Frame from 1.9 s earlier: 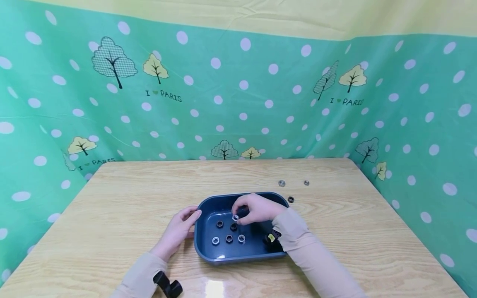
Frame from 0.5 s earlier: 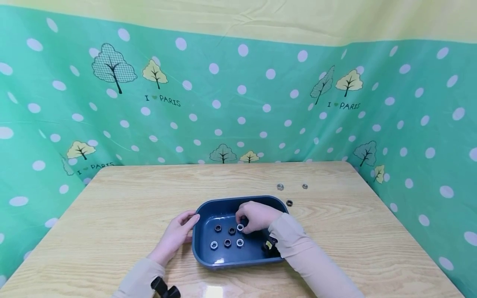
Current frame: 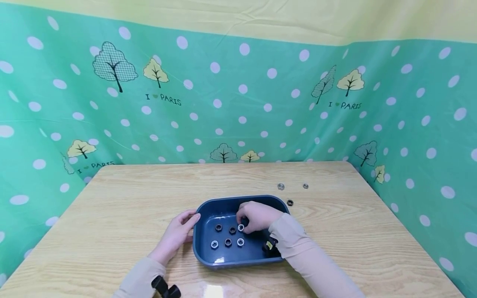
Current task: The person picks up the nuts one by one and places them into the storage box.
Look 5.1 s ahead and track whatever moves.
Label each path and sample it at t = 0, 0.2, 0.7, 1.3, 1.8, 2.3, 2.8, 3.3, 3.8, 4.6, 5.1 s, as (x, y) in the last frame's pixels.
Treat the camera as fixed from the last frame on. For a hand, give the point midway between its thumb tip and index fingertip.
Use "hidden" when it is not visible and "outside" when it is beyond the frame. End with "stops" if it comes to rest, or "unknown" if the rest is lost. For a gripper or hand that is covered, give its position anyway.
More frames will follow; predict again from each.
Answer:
right hand: (238, 232) (239, 231) (238, 231) (234, 227) (232, 221) (239, 211) (261, 202) (281, 199) (288, 204) stops

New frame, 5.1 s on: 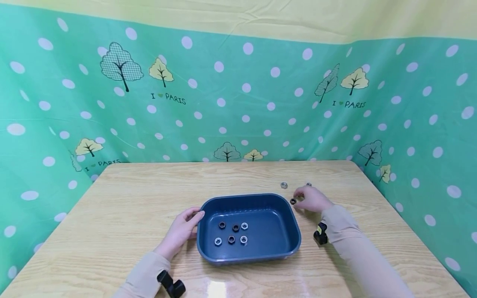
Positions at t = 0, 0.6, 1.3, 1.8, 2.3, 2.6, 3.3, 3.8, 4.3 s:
black hex nut: (293, 201) (293, 201) (294, 201) (295, 200) (295, 193) (295, 191) (295, 186) (290, 183) (283, 181)
right hand: (292, 203) (292, 205) (292, 205) (293, 203) (294, 196) (294, 193) (293, 189) (290, 186) (282, 184)

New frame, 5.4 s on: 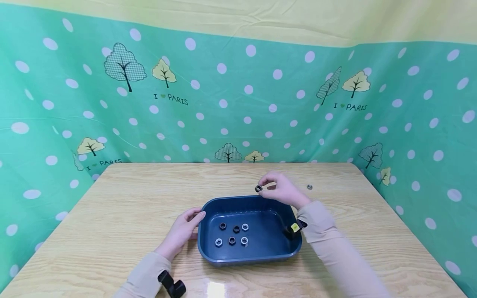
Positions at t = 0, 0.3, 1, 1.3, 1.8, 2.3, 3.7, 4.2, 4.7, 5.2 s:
black hex nut: (259, 189) (254, 195) (250, 210) (250, 214) (253, 221) (254, 224) stops
right hand: (256, 192) (251, 198) (247, 214) (248, 218) (251, 225) (253, 227) (255, 229) (253, 228) (253, 218) (259, 208)

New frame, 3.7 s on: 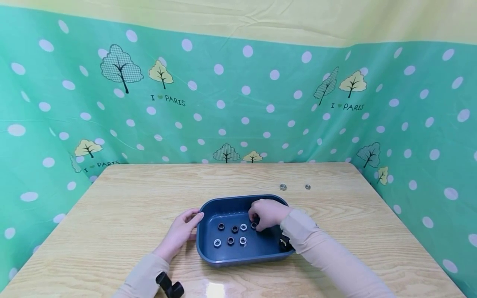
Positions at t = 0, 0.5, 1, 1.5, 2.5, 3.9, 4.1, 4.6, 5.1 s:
right hand: (253, 229) (251, 228) (251, 218) (257, 209) (278, 202) (309, 195) (311, 195) (309, 192) (309, 190)

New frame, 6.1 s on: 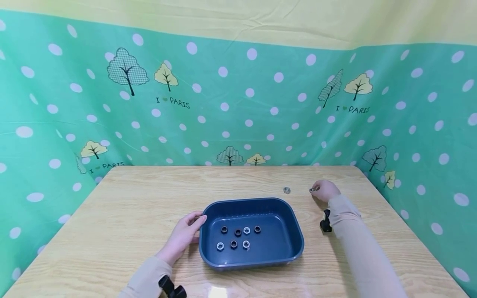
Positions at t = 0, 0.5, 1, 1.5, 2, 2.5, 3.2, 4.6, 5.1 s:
silver hex nut: (312, 190) (311, 190) (311, 187) (308, 188) (308, 189) (303, 190) (299, 187) (257, 194) (244, 205)
right hand: (311, 194) (311, 193) (311, 190) (308, 190) (308, 191) (303, 193) (298, 190) (254, 196) (241, 208)

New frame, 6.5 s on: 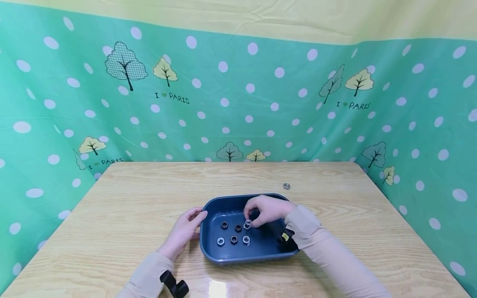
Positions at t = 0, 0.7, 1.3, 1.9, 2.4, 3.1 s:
silver hex nut: (248, 222) (255, 233) (256, 235) stops
right hand: (247, 226) (254, 236) (255, 238) (256, 241) (255, 240) (248, 232)

